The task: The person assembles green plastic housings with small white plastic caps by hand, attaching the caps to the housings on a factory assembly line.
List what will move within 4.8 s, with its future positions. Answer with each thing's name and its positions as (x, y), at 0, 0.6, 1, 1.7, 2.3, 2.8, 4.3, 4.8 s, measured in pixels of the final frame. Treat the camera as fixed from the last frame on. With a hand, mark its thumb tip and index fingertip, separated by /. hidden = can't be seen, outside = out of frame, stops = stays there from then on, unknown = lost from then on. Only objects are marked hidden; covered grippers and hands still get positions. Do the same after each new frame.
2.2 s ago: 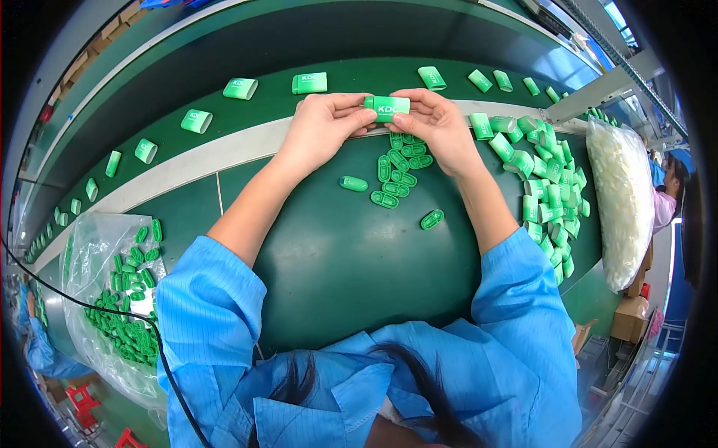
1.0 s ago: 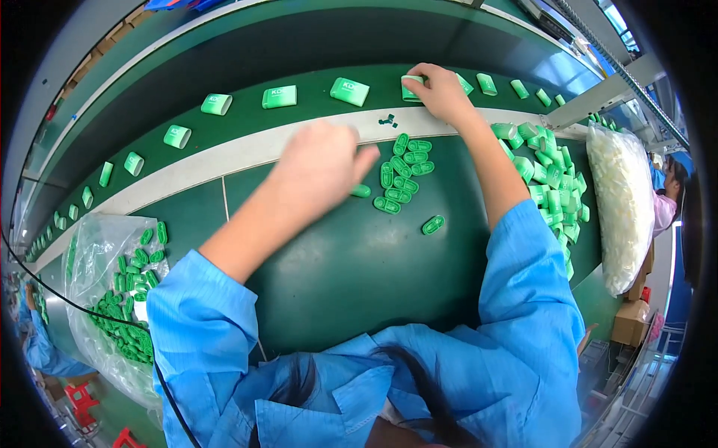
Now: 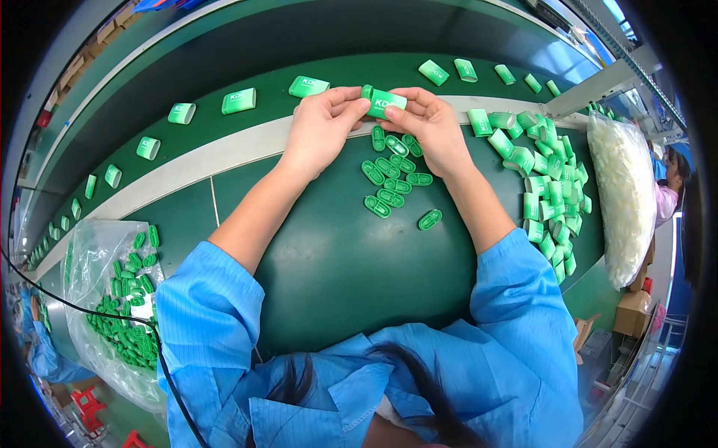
green plastic housing: (387, 104) (386, 109) (361, 79) (338, 85) (338, 85) (338, 85) (258, 100) (453, 149)
green plastic housing: (433, 73) (433, 73) (433, 73) (413, 93) (395, 104) (386, 108) (315, 66) (315, 66)
green plastic housing: (466, 71) (466, 71) (466, 71) (466, 71) (466, 71) (466, 71) (408, 68) (481, 109)
green oval cap: (367, 93) hidden hidden (283, 89) (283, 89) (283, 89) hidden hidden
green oval cap: (378, 138) (378, 138) (378, 138) (373, 119) (371, 98) (367, 106) hidden hidden
left hand: (365, 104)/(358, 93) (367, 121)/(365, 95) (349, 76)/(343, 65) (367, 133)/(376, 114) (373, 109)/(368, 97) (370, 122)/(367, 96) (268, 104)/(268, 88) (454, 159)/(468, 121)
right hand: (389, 108)/(387, 97) (388, 117)/(387, 98) (388, 70)/(386, 56) (418, 101)/(417, 80) (396, 112)/(393, 98) (391, 119)/(391, 102) (392, 74)/(402, 58) (474, 111)/(472, 89)

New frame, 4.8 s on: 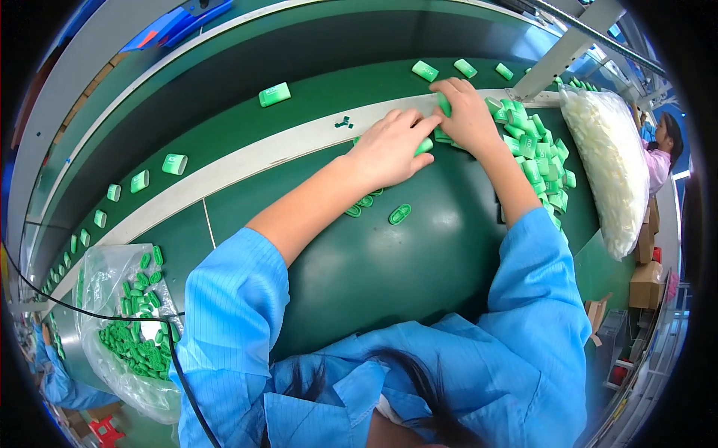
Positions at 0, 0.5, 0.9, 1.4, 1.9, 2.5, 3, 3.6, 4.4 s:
green plastic housing: (424, 146) (442, 188) (447, 160) (457, 152) stops
green plastic housing: (444, 104) (441, 138) hidden hidden hidden hidden hidden hidden hidden
green plastic housing: (424, 71) (424, 71) (424, 71) (395, 70) (350, 109) (352, 112) (347, 116) (344, 119) (237, 125)
green oval cap: hidden (326, 140) (315, 150) (318, 140) (327, 113) (332, 109) (327, 114) hidden hidden
left hand: (425, 154)/(433, 118) (336, 149)/(342, 122) (318, 153)/(313, 142) (325, 150)/(331, 128) (331, 125)/(332, 111) (338, 125)/(334, 110) (334, 133)/(332, 116) (333, 131)/(336, 116) (359, 149)/(343, 150)
right hand: (441, 108)/(435, 88) (480, 128)/(487, 109) (446, 141)/(444, 130) (400, 70)/(401, 59) (359, 116)/(353, 108) (359, 122)/(354, 108) (353, 131)/(352, 117) (353, 133)/(352, 117) (384, 94)/(377, 86)

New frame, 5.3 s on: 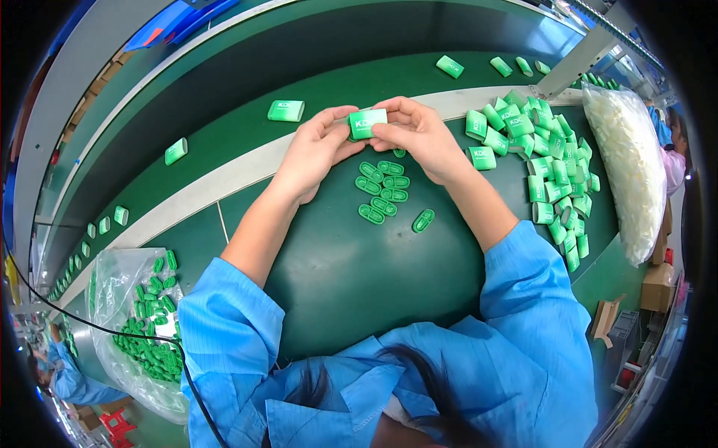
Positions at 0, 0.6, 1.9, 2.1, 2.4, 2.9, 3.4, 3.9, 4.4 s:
green plastic housing: (368, 123) (377, 125) (343, 99) (318, 97) (308, 99) stops
green plastic housing: (450, 66) (450, 66) (450, 66) (450, 66) (450, 66) (389, 72) (390, 114) (384, 121) (383, 123)
green oval cap: (395, 148) (395, 148) (395, 148) (395, 148) (398, 133) (351, 112) (371, 129) (360, 116) (362, 121)
green oval cap: (423, 221) (423, 221) (423, 221) (423, 221) (384, 203) hidden hidden hidden hidden
left hand: (349, 121)/(356, 110) (355, 131)/(356, 113) (336, 100)/(324, 92) (314, 96)/(302, 88) (402, 146)/(382, 137) (364, 123)/(358, 113) (367, 136)/(370, 123) (361, 125)/(361, 115) (366, 134)/(365, 118)
right hand: (375, 127)/(371, 114) (383, 131)/(378, 118) (405, 147)/(409, 111) (427, 236)/(429, 195) (385, 215)/(400, 199) (393, 80)/(393, 64) (388, 117)/(379, 111) (382, 128)/(377, 115) (385, 133)/(380, 113)

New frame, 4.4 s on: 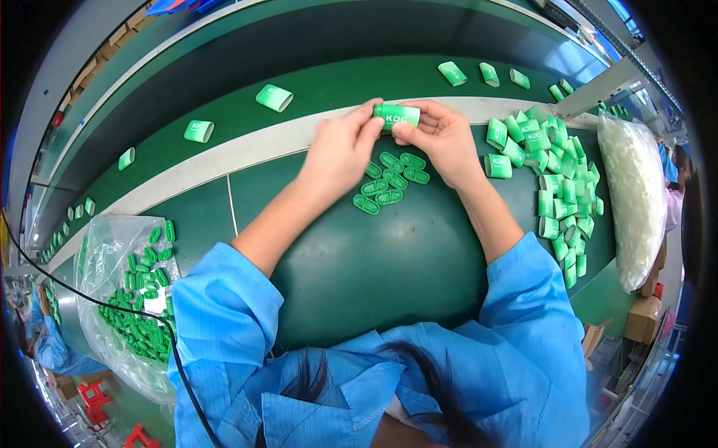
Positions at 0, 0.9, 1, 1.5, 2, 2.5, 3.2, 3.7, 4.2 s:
green plastic housing: (398, 118) (172, 146) stops
green plastic housing: (452, 73) (440, 72) (433, 77) (415, 114) (400, 121) stops
green oval cap: (372, 170) (372, 170) (372, 170) (382, 108) (378, 117) stops
left hand: (378, 126)/(379, 109) (352, 129)/(360, 98) (358, 177)/(377, 145) (380, 113)/(380, 103) (381, 129)/(380, 110) (381, 131)/(372, 108) (387, 131)/(386, 113) (375, 123)/(385, 114) (382, 127)/(386, 114)
right hand: (398, 128)/(394, 107) (437, 74)/(441, 50) (429, 88)/(432, 63) (412, 123)/(407, 105) (403, 130)/(398, 107) (402, 135)/(398, 112) (405, 131)/(400, 114) (405, 125)/(398, 113) (407, 125)/(400, 111)

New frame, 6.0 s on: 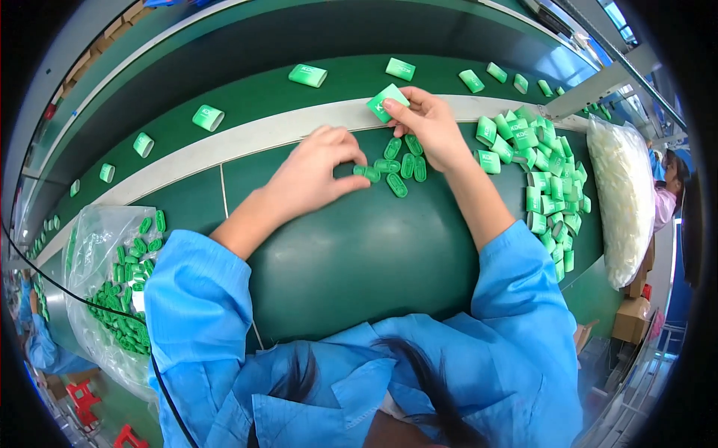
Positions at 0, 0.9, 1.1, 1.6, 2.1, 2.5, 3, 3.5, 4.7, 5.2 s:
green plastic housing: (388, 103) (392, 106) (386, 107) (386, 110) (312, 57) (248, 80) (176, 119) stops
green plastic housing: (401, 69) (401, 69) (401, 69) (401, 69) (401, 69) (405, 71) (402, 111) (397, 110) (233, 92) (233, 92)
green plastic housing: (471, 81) (471, 81) (471, 81) (471, 81) (471, 81) (471, 81) (471, 81) (471, 81) (426, 103) (403, 109)
green oval cap: (366, 172) (372, 104) (369, 104) hidden hidden hidden hidden hidden hidden hidden
green oval cap: hidden (396, 144) (396, 144) (396, 144) (396, 144) (396, 144) (373, 105) (379, 108) hidden hidden
green oval cap: hidden hidden hidden hidden hidden hidden (404, 168) (404, 168) hidden (365, 109)
green oval cap: hidden hidden hidden hidden (388, 165) (388, 165) (388, 165) (388, 165) (396, 160) (383, 142)
left hand: (362, 190)/(357, 167) (373, 108)/(369, 101) (373, 112)/(370, 99) (375, 119)/(375, 107) (300, 62)/(301, 61) (333, 94)/(342, 65) (379, 116)/(375, 105) (379, 119)/(378, 102) (375, 185)/(390, 183) (369, 110)/(377, 95)
right hand: (385, 104)/(383, 100) (396, 114)/(394, 102) (392, 114)/(391, 101) (388, 116)/(388, 106) (344, 58)/(353, 38) (396, 91)/(406, 68) (400, 115)/(397, 105) (397, 122)/(398, 103) (418, 108)/(422, 93) (403, 110)/(399, 102)

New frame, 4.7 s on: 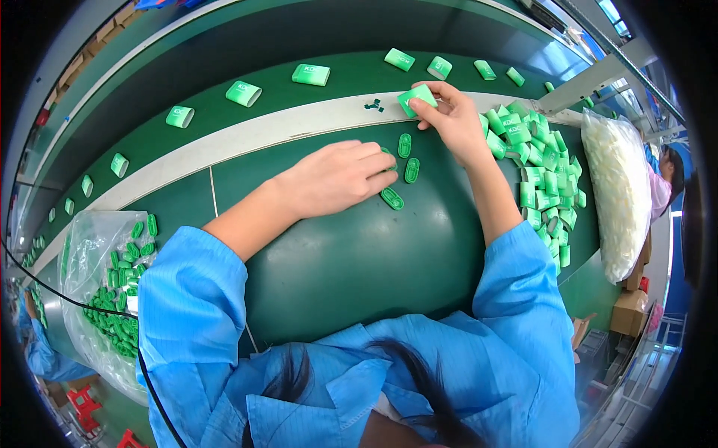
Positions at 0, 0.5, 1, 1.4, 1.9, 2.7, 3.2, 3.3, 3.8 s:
green plastic housing: (417, 100) (394, 106) (380, 107) (380, 110) (350, 86) (303, 67) stops
green plastic housing: (399, 59) (399, 59) (399, 59) (399, 59) (399, 59) (442, 96) (451, 108) stops
green plastic housing: (485, 69) (485, 69) (485, 69) (485, 69) (485, 69) (485, 69) (426, 61) (421, 58) (394, 96)
green oval cap: (388, 158) (375, 140) (375, 140) (375, 140) (375, 140) (375, 140) (370, 110) (359, 106) (363, 96)
left hand: (368, 184)/(383, 181) (361, 108)/(368, 93) (365, 116)/(365, 91) (369, 125)/(367, 101) (344, 97)/(340, 80) (365, 136)/(377, 112) (373, 123)/(375, 112) (367, 115)/(369, 104) (366, 110)/(364, 97)
right hand: (410, 105)/(414, 90) (395, 108)/(391, 100) (388, 114)/(386, 99) (387, 121)/(387, 104) (359, 100)/(364, 85) (436, 105)/(447, 87) (425, 55)/(436, 52) (418, 55)/(427, 48) (391, 105)/(388, 92)

